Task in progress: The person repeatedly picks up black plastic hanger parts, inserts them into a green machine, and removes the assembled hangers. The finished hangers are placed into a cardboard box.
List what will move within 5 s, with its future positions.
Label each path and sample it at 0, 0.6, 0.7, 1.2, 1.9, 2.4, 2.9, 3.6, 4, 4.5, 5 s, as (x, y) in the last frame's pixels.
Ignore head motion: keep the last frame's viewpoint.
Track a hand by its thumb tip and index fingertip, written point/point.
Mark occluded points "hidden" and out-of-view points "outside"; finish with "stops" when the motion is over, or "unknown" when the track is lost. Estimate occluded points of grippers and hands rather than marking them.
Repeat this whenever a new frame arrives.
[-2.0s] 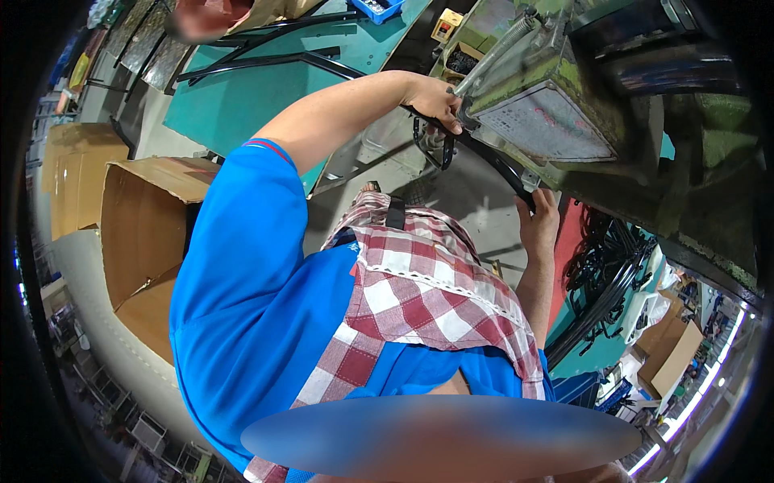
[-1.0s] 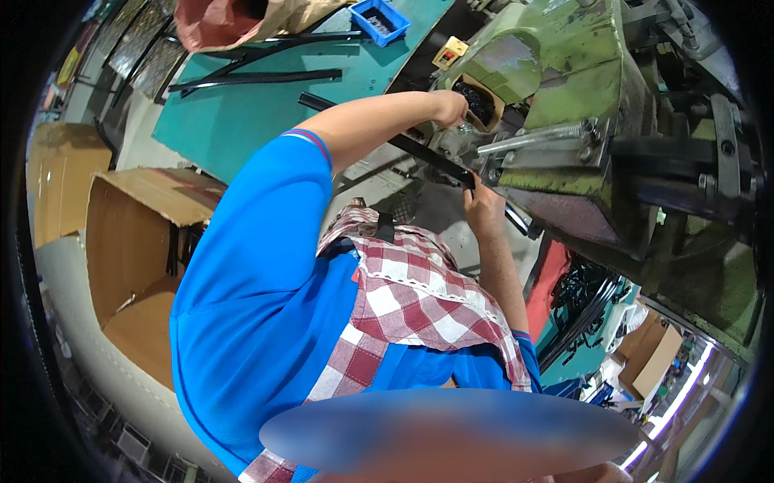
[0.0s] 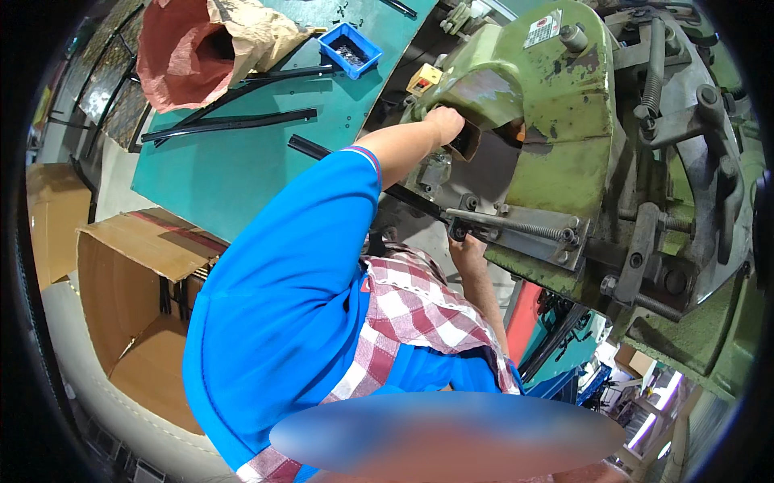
long black metal bar: (402, 194) (429, 227) (427, 227) (378, 194) (393, 198) (405, 206) (409, 211) (436, 260) (424, 264) (417, 255) (396, 236)
bent black metal tube: hidden hidden hidden hidden hidden hidden hidden hidden (459, 253) (482, 274) (500, 290)
left hand: (452, 127)/(450, 128) (439, 216)/(441, 206) (437, 210)/(432, 201) (420, 194)/(411, 190) (422, 211)/(417, 204) (425, 224)/(417, 213) (423, 201)/(433, 177) (431, 132)/(428, 132) (422, 179)/(428, 174) (411, 194)/(400, 185) (413, 237)/(399, 227)
right hand: (453, 229)/(459, 216) (461, 243)/(468, 229) (456, 242)/(459, 227) (420, 199)/(430, 181) (428, 221)/(445, 202) (440, 224)/(447, 207) (450, 224)/(456, 209) (464, 267)/(469, 255) (475, 269)/(481, 259) (467, 254)/(472, 240) (520, 259)/(536, 244)

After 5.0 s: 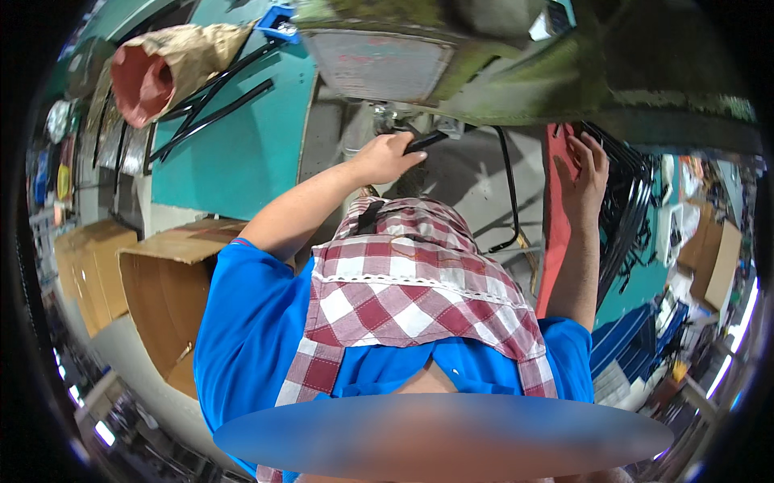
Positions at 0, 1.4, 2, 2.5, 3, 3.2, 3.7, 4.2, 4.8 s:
long black metal bar: (387, 158) (424, 168) (389, 145) (367, 139) stops
long black metal bar: (215, 116) (215, 116) (215, 116) (215, 116) (217, 115) (236, 120) (272, 134) (359, 153) (353, 137)
bent black metal tube: (512, 199) (332, 158) (377, 120) (388, 126) (386, 117) stops
left hand: (422, 157)/(407, 150) (446, 145)/(446, 143) (428, 119)/(415, 118) (376, 104)/(363, 100) (264, 89)/(262, 91) (297, 104)/(294, 98) (295, 141)/(296, 128) (391, 159)/(387, 143) (381, 139)/(374, 139)
right hand: (557, 162)/(573, 140) (470, 163)/(481, 151) (453, 138)/(463, 136) (447, 139)/(457, 138) (474, 153)/(481, 153) (475, 158)/(480, 158) (464, 160)/(468, 159) (456, 159)/(457, 137) (483, 156)/(494, 139)

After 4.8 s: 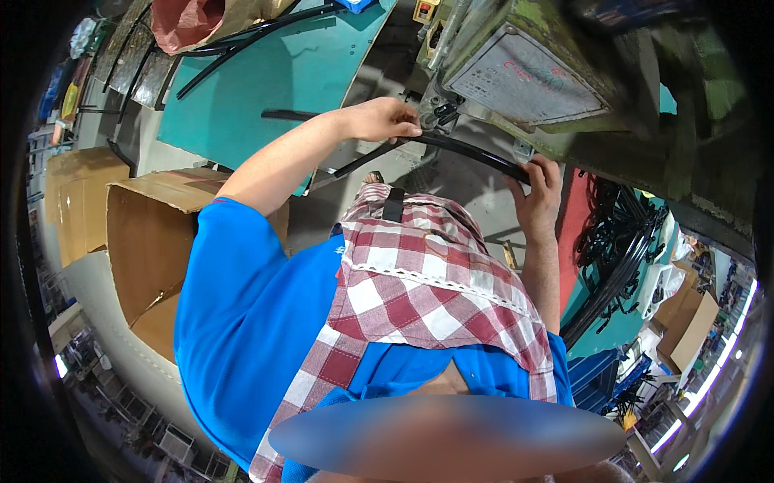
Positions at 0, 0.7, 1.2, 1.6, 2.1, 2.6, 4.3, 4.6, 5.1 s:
long black metal bar: (373, 155) (373, 155) (380, 141) (382, 139) (375, 141) (434, 117) hidden hidden hidden
long black metal bar: (414, 133) (417, 109) (410, 106) (404, 106) (390, 112) (402, 65) (404, 97) (402, 103) (418, 113)
left hand: (418, 138)/(409, 136) (451, 108)/(437, 106) (453, 109)/(445, 100) (436, 109)/(424, 107) (444, 109)/(430, 105) (475, 39)/(473, 42) (457, 31)/(457, 31) (454, 23)/(454, 24) (465, 30)/(465, 31)
right hand: (509, 180)/(524, 167) (552, 123)/(554, 115) (547, 114)/(553, 102) (537, 109)/(547, 94) (465, 127)/(464, 109) (477, 130)/(480, 112) (496, 145)/(495, 123) (494, 148)/(493, 126) (486, 171)/(491, 153)

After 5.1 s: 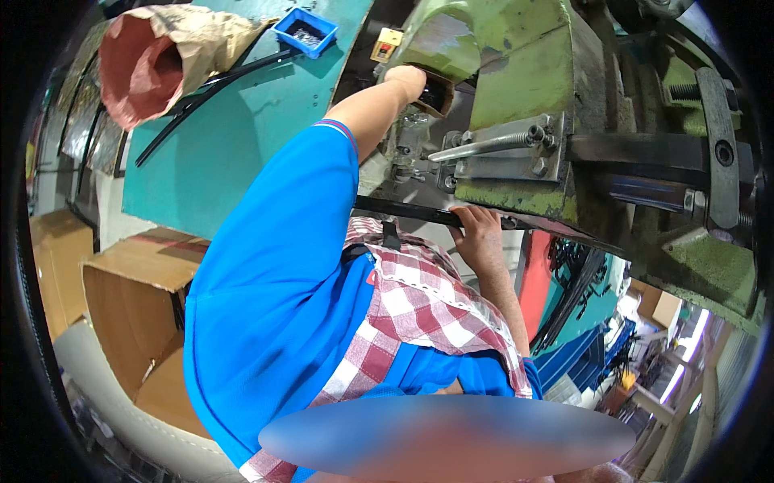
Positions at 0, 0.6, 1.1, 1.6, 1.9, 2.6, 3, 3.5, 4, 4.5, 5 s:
long black metal bar: hidden hidden hidden hidden (367, 206) hidden hidden (371, 187) (374, 182) (381, 207) (343, 244)
long black metal bar: (405, 210) (404, 202) (405, 214) (397, 204) (385, 184) (373, 170) (377, 166) (388, 171) (390, 169) (396, 187) (377, 258)
left hand: (415, 85)/(413, 86) (414, 89)/(413, 91) (406, 146)/(406, 139) (412, 164)/(405, 159) (415, 171)/(405, 155) (421, 177)/(402, 161) (425, 178)/(406, 170) (421, 178)/(408, 174) (424, 178)/(410, 175) (431, 181)/(418, 184) (423, 237)/(406, 238)
right hand: (454, 228)/(457, 211) (457, 222)/(458, 202) (447, 215)/(447, 200) (442, 207)/(442, 189) (429, 187)/(428, 168) (414, 176)/(420, 160) (424, 179)/(429, 161) (447, 179)/(455, 161) (448, 181)/(455, 162) (459, 188)/(462, 180) (443, 226)/(443, 215)

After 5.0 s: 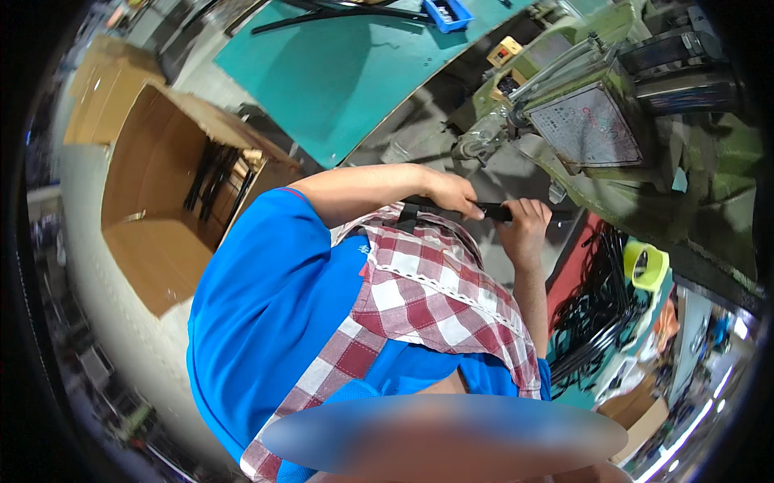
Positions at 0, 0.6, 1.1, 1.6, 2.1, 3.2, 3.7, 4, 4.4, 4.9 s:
long black metal bar: (420, 162) (335, 172) (268, 150) (258, 169) (226, 154) hidden hidden hidden hidden hidden
long black metal bar: (435, 203) (341, 211) (293, 197) (260, 208) (248, 165) hidden hidden hidden hidden hidden
bent black metal tube: hidden (378, 176) (302, 141) (280, 166) (240, 145) hidden hidden hidden hidden hidden
left hand: (479, 218)/(462, 212) (378, 225)/(359, 224) (310, 217)/(287, 218) (276, 210)/(263, 213) (390, 129)/(400, 129) (417, 9)/(416, 12) (303, 60)/(304, 56) (271, 103)/(269, 99) (255, 122)/(255, 120) (284, 123)/(294, 131)
right hand: (501, 220)/(507, 208) (420, 204)/(413, 186) (416, 148)/(411, 127) (453, 184)/(456, 171) (443, 187)/(451, 178) (457, 164)/(462, 159) (451, 180)/(458, 174) (567, 165)/(576, 164) (583, 178)/(595, 175) (563, 169)/(566, 163)

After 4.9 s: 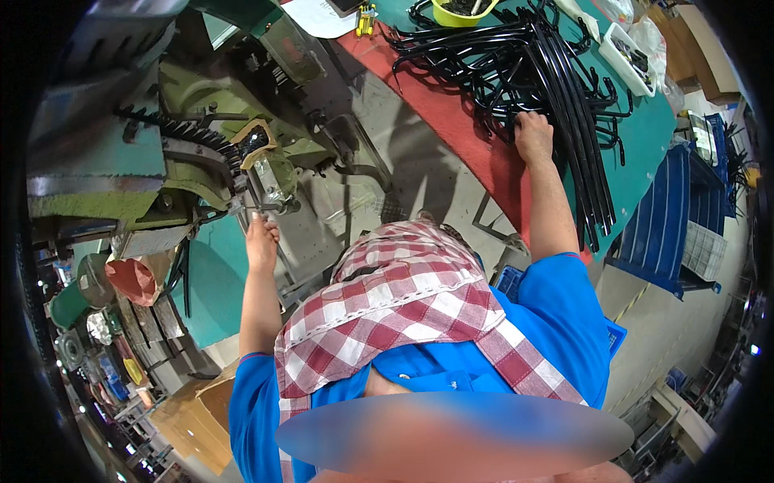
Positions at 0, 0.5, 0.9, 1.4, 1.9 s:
bent black metal tube: (514, 106) (512, 111) (518, 113) (522, 89) (550, 33)
left hand: (253, 214)/(265, 217) (301, 214)/(308, 218) (315, 202)/(322, 207) (315, 216)/(321, 219) (320, 206)/(327, 209)
right hand: (517, 125)/(517, 117) (512, 139)/(514, 132) (542, 100)/(540, 100) (526, 136)/(529, 129) (616, 41)/(611, 57)

